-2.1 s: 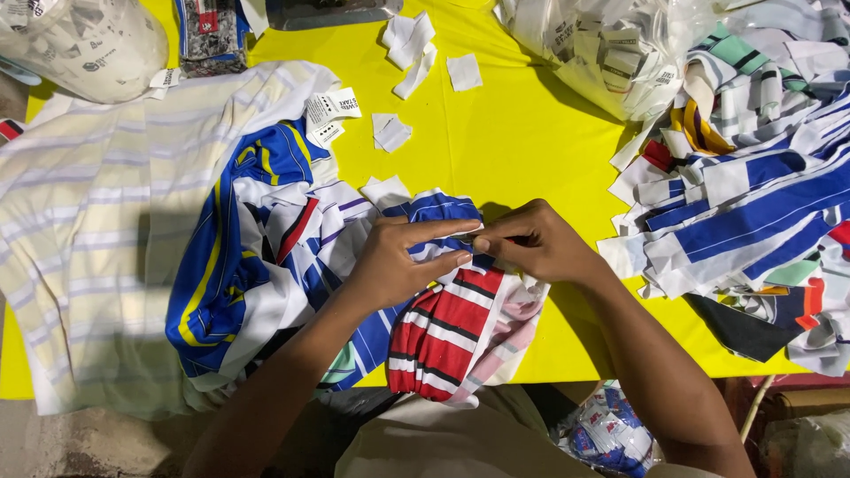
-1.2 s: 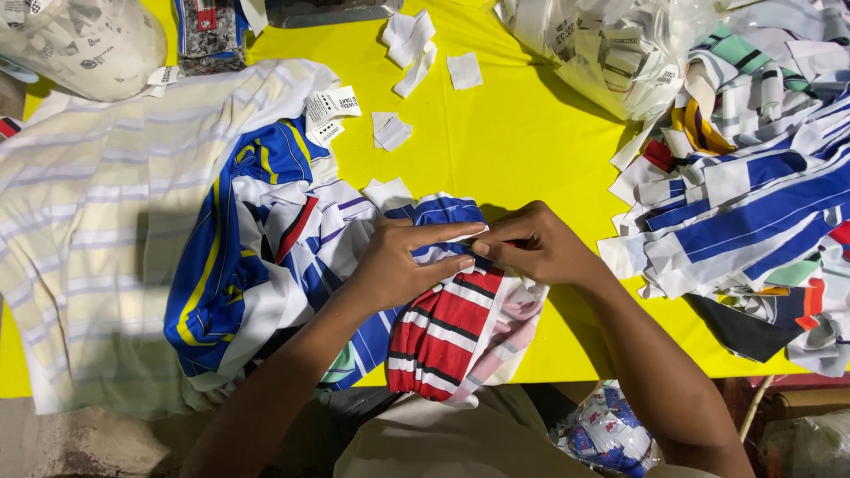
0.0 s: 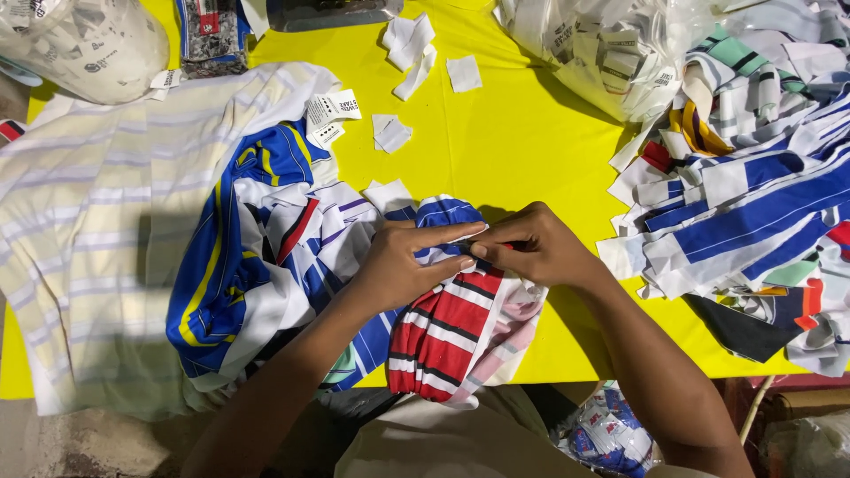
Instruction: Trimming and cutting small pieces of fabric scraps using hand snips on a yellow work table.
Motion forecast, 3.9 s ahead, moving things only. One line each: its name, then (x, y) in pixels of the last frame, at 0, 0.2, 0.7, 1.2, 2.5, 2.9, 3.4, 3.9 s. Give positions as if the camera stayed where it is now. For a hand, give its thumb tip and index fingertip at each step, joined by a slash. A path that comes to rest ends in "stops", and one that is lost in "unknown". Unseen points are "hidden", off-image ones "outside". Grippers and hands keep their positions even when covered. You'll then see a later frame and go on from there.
red and black thread snips: (514, 246) (519, 241) (506, 233) (519, 219) (526, 200) (520, 202) (529, 225) (508, 234)
blue and white striped fabric piece: (445, 224) (443, 220) (452, 238) (457, 238) (462, 226) (461, 229) (446, 223) (441, 214)
left hand: (464, 263)/(481, 226) (467, 259)/(482, 221) (458, 260)/(463, 278) (458, 246)/(452, 237) (455, 248)/(462, 233) (451, 249)/(461, 249) (448, 241)/(460, 237) (449, 231)/(456, 217)
right hand: (477, 249)/(456, 249) (484, 247)/(463, 246) (471, 251)/(453, 219) (488, 242)/(492, 244) (497, 205)/(488, 204) (492, 204)/(481, 201) (501, 230)/(472, 213) (486, 238)/(464, 236)

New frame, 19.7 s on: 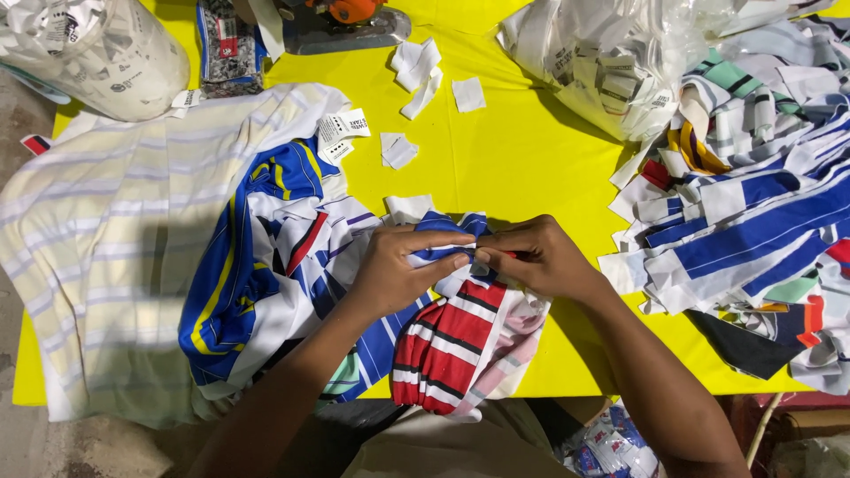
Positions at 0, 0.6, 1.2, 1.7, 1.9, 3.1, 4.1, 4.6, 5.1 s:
red and black thread snips: (513, 254) (513, 255) (514, 257) (515, 257) (513, 258) (520, 221) (524, 232) (523, 230) (526, 224)
blue and white striped fabric piece: (450, 231) (451, 231) (453, 231) (452, 232) (454, 232) (453, 242) (459, 256) (451, 243) (456, 242)
left hand: (461, 255)/(471, 237) (466, 259)/(474, 237) (465, 261)/(476, 238) (465, 263)/(477, 238) (463, 265)/(475, 240) (452, 245)/(453, 196) (452, 256)/(450, 249) (437, 253)/(423, 236) (426, 232)/(458, 223)
right hand: (482, 254)/(460, 246) (479, 256)/(457, 250) (478, 257)/(457, 253) (480, 257)/(459, 251) (477, 258)/(456, 253) (512, 216)/(477, 218) (487, 248)/(479, 252) (481, 243)/(479, 243) (490, 234)/(484, 236)

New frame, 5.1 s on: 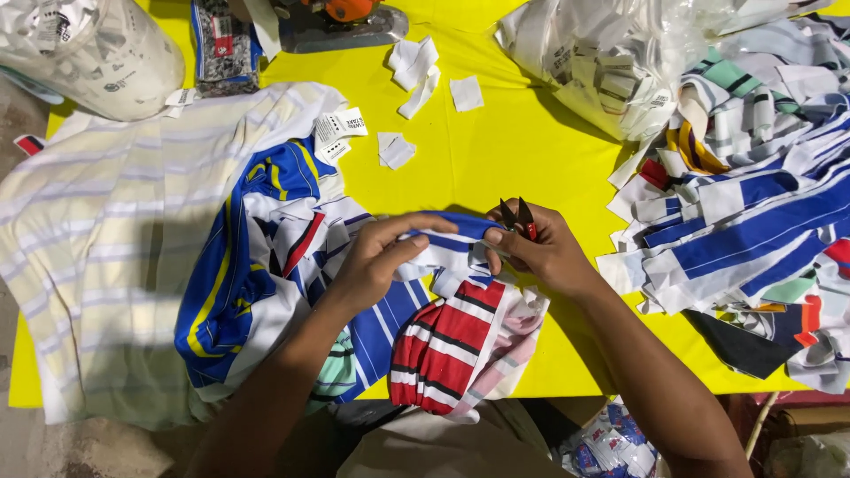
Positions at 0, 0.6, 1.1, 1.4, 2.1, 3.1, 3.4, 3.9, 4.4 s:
red and black thread snips: (522, 223) (516, 214) (514, 195) (511, 238) (503, 242) stops
left hand: (421, 233)/(454, 223) (446, 250)/(452, 238) (441, 244)/(461, 237) (438, 239)/(454, 221) (450, 246)/(454, 230) (454, 249)/(464, 232) stops
right hand: (486, 234)/(480, 236) (486, 224)/(480, 227) (486, 208)/(482, 194) (484, 249)/(470, 238) (484, 247)/(468, 237) (479, 246)/(458, 236) stops

